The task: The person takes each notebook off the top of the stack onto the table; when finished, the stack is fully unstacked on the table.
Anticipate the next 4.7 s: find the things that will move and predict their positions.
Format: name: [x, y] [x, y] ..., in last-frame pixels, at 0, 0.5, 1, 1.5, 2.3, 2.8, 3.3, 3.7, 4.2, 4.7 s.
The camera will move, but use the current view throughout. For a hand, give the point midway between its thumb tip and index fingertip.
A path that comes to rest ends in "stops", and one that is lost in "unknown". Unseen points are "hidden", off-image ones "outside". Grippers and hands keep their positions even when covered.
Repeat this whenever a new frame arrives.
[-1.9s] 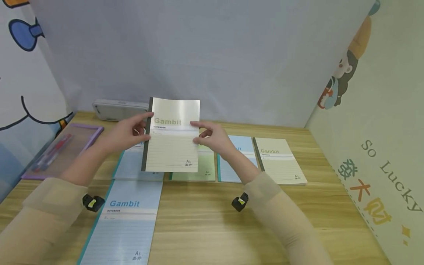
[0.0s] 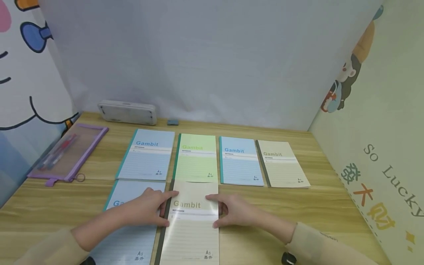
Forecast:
light blue Gambit notebook: [146, 153] [146, 153] [146, 153] [146, 153] [146, 153] [147, 154] [147, 153] [148, 151] [154, 139] [169, 134]
left hand: [175, 203] [175, 202] [164, 171] [145, 146] [137, 146] [135, 149] [136, 149] [136, 142] [138, 129] [152, 125]
right hand: [207, 207] [206, 206] [200, 181] [185, 156] [165, 154] [164, 158] [164, 158] [166, 156] [174, 142] [188, 133]

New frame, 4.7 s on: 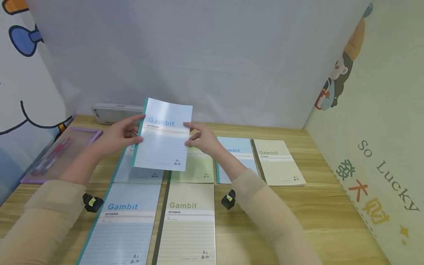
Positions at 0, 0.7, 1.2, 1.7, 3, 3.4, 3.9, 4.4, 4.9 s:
light blue Gambit notebook: [163, 135] [195, 135] [222, 150] [243, 174] [248, 224] stops
left hand: [146, 127] [177, 128] [202, 142] [221, 165] [224, 210] [224, 209] [215, 184] [184, 155] [151, 142]
right hand: [183, 133] [214, 130] [239, 144] [257, 163] [254, 204] [253, 204] [243, 183] [222, 157] [195, 144]

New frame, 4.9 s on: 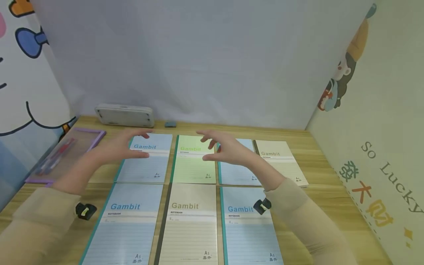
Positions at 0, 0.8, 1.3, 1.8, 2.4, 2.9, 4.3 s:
light blue Gambit notebook: [144, 157] [144, 157] [145, 157] [145, 157] [146, 150] [153, 138] [223, 141]
left hand: [153, 143] [133, 147] [133, 151] [134, 153] [133, 141] [137, 129] [197, 134]
right hand: [197, 144] [164, 154] [163, 158] [163, 159] [165, 151] [175, 138] [239, 128]

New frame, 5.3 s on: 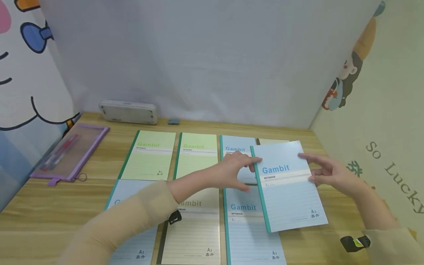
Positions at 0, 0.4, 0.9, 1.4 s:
light blue Gambit notebook: [288, 185] [301, 205] [305, 222] [306, 225]
left hand: [252, 172] [257, 191] [257, 201] [258, 202]
right hand: [295, 164] [303, 179] [307, 194] [308, 201]

